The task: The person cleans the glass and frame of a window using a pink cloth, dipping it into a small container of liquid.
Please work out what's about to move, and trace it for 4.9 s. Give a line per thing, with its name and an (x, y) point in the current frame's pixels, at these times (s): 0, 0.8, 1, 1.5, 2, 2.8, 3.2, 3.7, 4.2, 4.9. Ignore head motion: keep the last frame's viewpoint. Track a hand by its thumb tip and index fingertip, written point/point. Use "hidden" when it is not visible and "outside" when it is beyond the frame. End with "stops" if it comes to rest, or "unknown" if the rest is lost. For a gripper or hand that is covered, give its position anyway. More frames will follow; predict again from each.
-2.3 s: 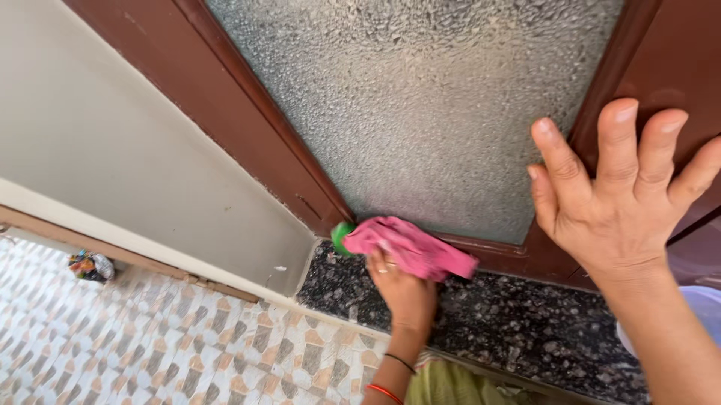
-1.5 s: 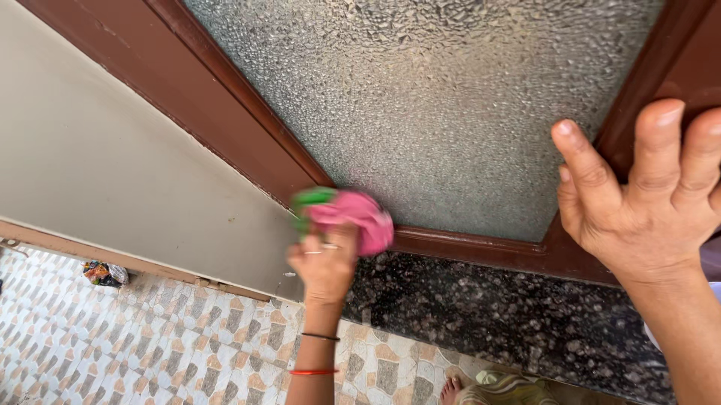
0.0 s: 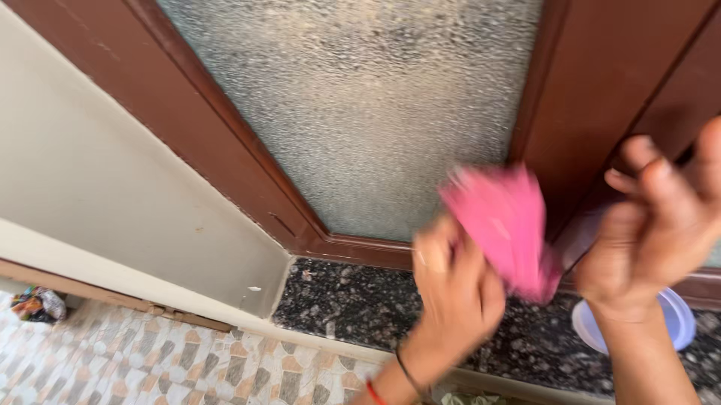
pink cloth with green trim: (501, 225) (489, 276) (491, 296) (488, 270) (477, 250) (485, 282) (516, 113) (524, 255) (694, 336) outside
left hand: (495, 272)/(490, 241) (503, 306)/(488, 285) (492, 318)/(487, 298) (485, 289)/(480, 277) (479, 276)/(479, 256) (470, 300)/(474, 283) (532, 182)/(505, 154) (523, 273)/(532, 255) (614, 342)/(651, 335) (706, 263)/(692, 191)
right hand: (604, 200)/(612, 165) (623, 206)/(606, 193) (579, 257)/(573, 228) (549, 272)/(558, 250) (531, 278)/(532, 230) (540, 285)/(529, 232) (550, 277)/(581, 242) (596, 276)/(639, 232) (662, 306)/(676, 286) (681, 274)/(702, 267)

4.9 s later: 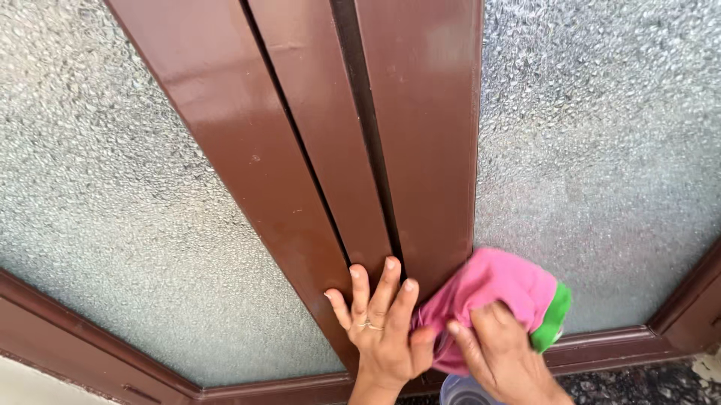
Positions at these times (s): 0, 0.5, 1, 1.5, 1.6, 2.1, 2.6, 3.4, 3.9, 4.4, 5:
pink cloth with green trim: (496, 295) (485, 221) (462, 65) (501, 280) (498, 300) (550, 187) (486, 313) (490, 309) (506, 339) (598, 324) (499, 334)
small translucent purple container: (465, 393) (465, 393) (465, 393) (465, 393) (465, 393) (479, 363) (395, 400) (371, 375) stops
left hand: (428, 323)/(410, 271) (436, 321)/(425, 268) (439, 307)/(426, 263) (447, 316)/(429, 287) (452, 319)/(434, 293) (497, 391)/(480, 363) outside/(402, 395) (506, 344)/(445, 259) (468, 292)/(449, 254) (467, 296)/(449, 260) (470, 296)/(450, 262)

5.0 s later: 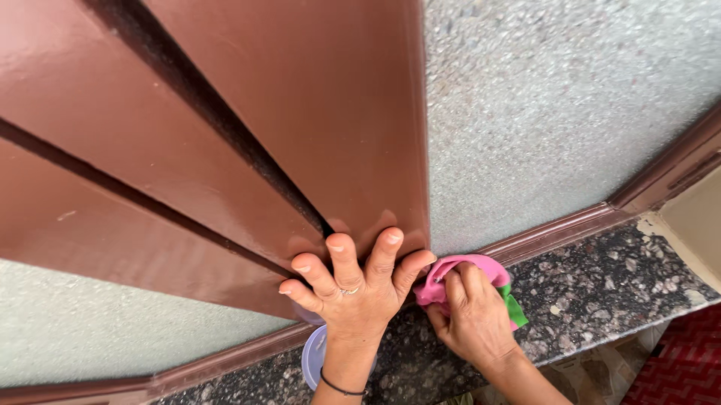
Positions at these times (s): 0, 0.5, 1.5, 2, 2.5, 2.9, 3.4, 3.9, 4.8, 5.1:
pink cloth with green trim: (467, 279) (458, 304) (489, 303) (590, 254) (440, 311) (435, 313) (432, 298) (420, 301) (388, 234) (407, 277)
left hand: (426, 258)/(390, 229) (426, 258)/(390, 228) (437, 257)/(401, 228) (435, 261)/(401, 231) (428, 255)/(391, 229) (421, 259)/(385, 232) (398, 292)/(379, 246) (373, 329)/(380, 263) (379, 367)/(316, 297) (371, 377)/(318, 299)
right hand: (436, 306)/(449, 273) (428, 335)/(432, 307) (492, 315)/(493, 309) (595, 263)/(602, 271) (421, 338)/(419, 323) (415, 337)/(413, 318) (411, 310)/(410, 287) (436, 323)/(417, 296) (332, 282)/(336, 245) (367, 300)/(360, 284)

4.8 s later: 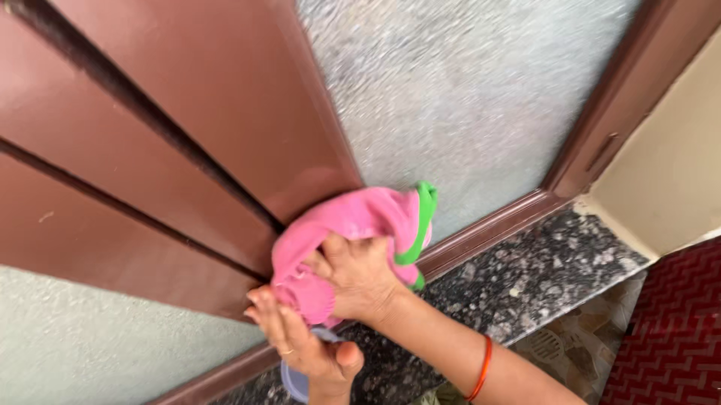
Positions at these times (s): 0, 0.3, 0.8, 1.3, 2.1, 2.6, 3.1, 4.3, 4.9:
pink cloth with green trim: (349, 236) (376, 275) (389, 286) (194, 112) (365, 265) (382, 306) (346, 200) (467, 259) (614, 211)
left hand: (347, 356)/(280, 302) (339, 365)/(281, 304) (307, 315)/(243, 301) (334, 337)/(241, 327) (323, 346)/(255, 315) (312, 345)/(256, 309) (398, 351)/(346, 337) (422, 298)/(401, 272) (427, 299)/(407, 274)
right hand: (304, 291)/(301, 254) (342, 304)/(334, 290) (375, 296)/(366, 286) (221, 190)/(212, 132) (341, 302)/(327, 273) (360, 319)/(354, 307) (317, 238)/(324, 196) (455, 294)/(431, 269) (617, 202)/(619, 190)

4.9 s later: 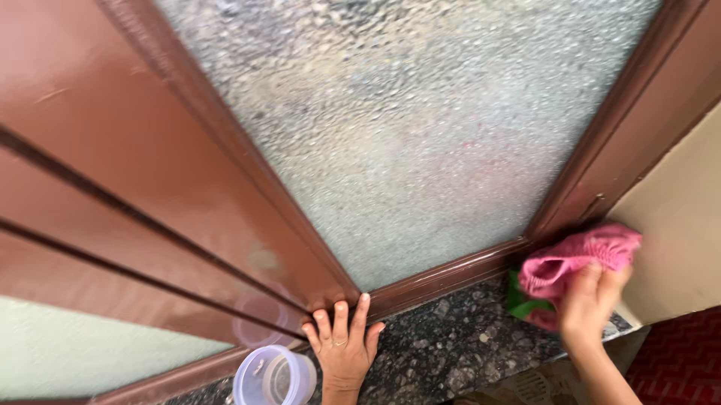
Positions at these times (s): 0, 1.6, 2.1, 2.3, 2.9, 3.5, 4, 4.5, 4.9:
pink cloth with green trim: (569, 270) (569, 268) (626, 107) outside (660, 72) (502, 251) outside (457, 294) (436, 291)
left hand: (380, 324)/(365, 298) (376, 338)/(366, 318) (422, 321)/(415, 295) (426, 312)/(417, 288) (435, 314)/(433, 291) (468, 308)/(447, 277) (458, 320)/(445, 285) (396, 301)/(383, 288) (429, 342)/(421, 325)
right hand: (572, 263)/(578, 250) (544, 289)/(549, 272) unknown

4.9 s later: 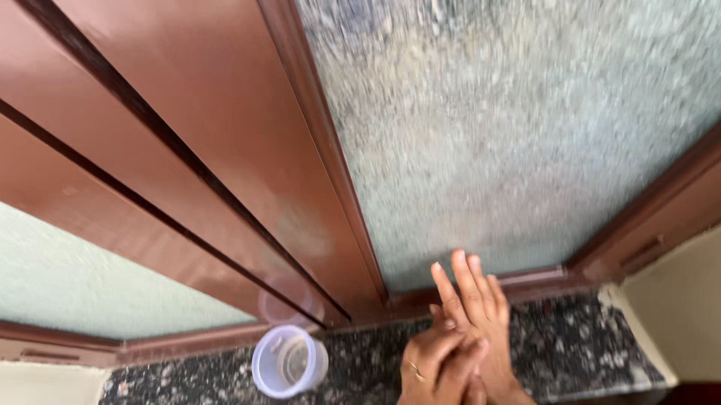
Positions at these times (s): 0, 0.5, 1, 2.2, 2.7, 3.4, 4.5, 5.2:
pink cloth with green trim: (504, 319) (480, 308) (453, 295) (505, 332) (535, 248) (523, 124) (540, 72) (569, 218)
left hand: (478, 367)/(476, 348) (472, 403)/(471, 396) (439, 274)/(429, 285) (511, 340)/(524, 325) (459, 199)/(484, 163) (519, 121)/(482, 50) (620, 60)/outside (576, 226)/(615, 171)
right hand: (438, 311)/(436, 272) (411, 330)/(398, 321) (490, 336)/(473, 263) (554, 348)/(629, 322) (582, 265)/(586, 247) (511, 138)/(533, 83) (599, 112)/(667, 52) (544, 236)/(605, 196)

